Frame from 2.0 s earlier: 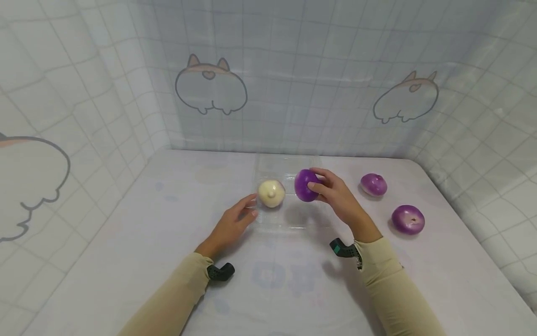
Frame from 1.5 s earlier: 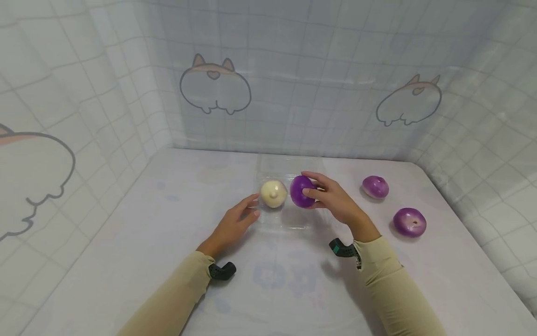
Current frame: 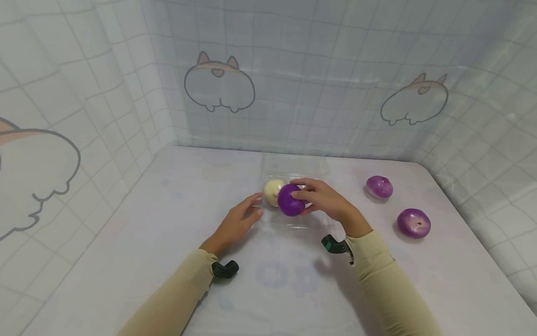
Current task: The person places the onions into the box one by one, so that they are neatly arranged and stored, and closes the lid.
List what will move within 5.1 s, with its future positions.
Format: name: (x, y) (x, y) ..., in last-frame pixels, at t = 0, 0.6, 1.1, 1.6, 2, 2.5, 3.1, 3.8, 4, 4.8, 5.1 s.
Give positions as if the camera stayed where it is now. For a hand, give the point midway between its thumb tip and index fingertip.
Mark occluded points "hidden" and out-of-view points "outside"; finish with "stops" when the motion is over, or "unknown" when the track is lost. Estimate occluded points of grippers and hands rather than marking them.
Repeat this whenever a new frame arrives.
dark purple onion: (291, 200) (285, 206) (282, 209) (278, 210) stops
right hand: (284, 191) (281, 198) (276, 201) (276, 203) (277, 203) (276, 205) (280, 202) (326, 185) (336, 185) (379, 193) (397, 192)

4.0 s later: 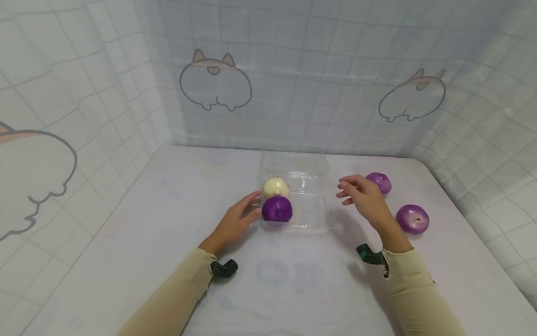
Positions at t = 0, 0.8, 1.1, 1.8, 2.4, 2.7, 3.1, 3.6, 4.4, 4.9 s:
purple and white onion: (413, 219) (413, 219) (413, 219) (413, 219) (413, 219) (413, 219) (410, 220) (408, 220) (391, 210) (379, 206)
right hand: (334, 183) (377, 190) (395, 189) (419, 193) (413, 201) (408, 205) (405, 208) (403, 211) (391, 201) (379, 196)

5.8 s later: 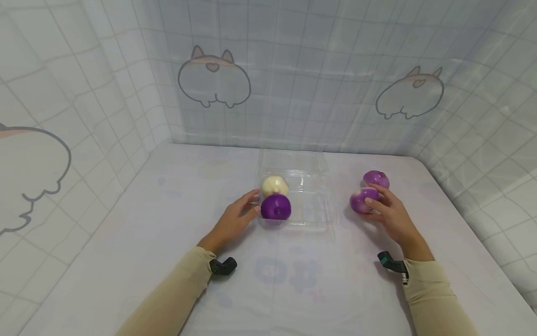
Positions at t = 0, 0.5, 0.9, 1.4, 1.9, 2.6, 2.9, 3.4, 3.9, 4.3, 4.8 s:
purple and white onion: (365, 201) (362, 196) (356, 190) (350, 184) (347, 174) (333, 172) (327, 173) (318, 174) (317, 175) (313, 178) (309, 182)
right hand: (361, 191) (358, 188) (353, 180) (350, 174) (346, 165) (330, 164) (325, 166) (317, 169) (314, 170) (311, 173) (307, 178)

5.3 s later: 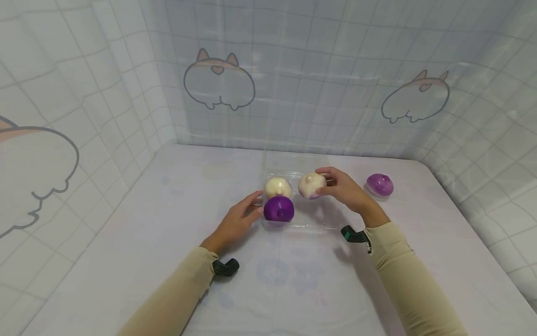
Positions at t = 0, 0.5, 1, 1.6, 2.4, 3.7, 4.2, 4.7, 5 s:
purple and white onion: (312, 186) (312, 188) (309, 190) stops
right hand: (309, 183) (306, 185) (305, 188) (304, 189) (302, 192) (302, 191) (304, 191) (306, 190) (310, 186)

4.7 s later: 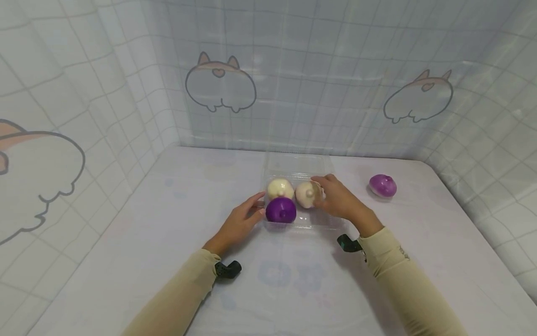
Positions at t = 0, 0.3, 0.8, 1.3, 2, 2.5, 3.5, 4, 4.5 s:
right hand: (307, 191) (311, 188) (325, 180) (347, 179) (379, 177) (395, 181) (394, 183) (387, 183) (388, 184)

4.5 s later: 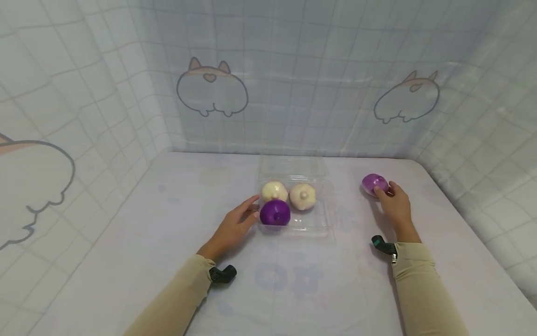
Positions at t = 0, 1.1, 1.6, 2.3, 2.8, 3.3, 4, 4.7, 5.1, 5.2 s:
light purple onion: (375, 185) (377, 187) (378, 185) (377, 186) (371, 185) (364, 185) (355, 181) (338, 181) stops
right hand: (380, 184) (378, 185) (380, 183) (376, 182) (372, 177) (364, 178) (355, 174) (338, 174) (334, 175) (333, 176)

